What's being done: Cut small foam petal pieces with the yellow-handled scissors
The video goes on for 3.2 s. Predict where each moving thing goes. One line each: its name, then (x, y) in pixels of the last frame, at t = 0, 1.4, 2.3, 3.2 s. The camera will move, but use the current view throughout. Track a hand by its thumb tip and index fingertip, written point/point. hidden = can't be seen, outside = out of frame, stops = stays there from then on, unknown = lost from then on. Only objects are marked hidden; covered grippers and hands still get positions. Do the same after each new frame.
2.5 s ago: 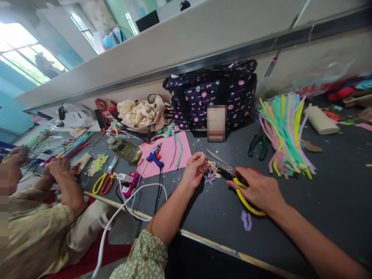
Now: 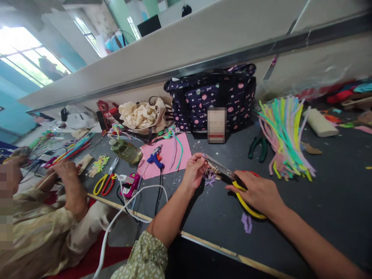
yellow-handled scissors: (235, 182) (234, 181) (234, 181) (240, 176)
right hand: (231, 186)/(235, 176) (232, 185)/(235, 173) (233, 184)/(236, 175) (236, 179)/(241, 172)

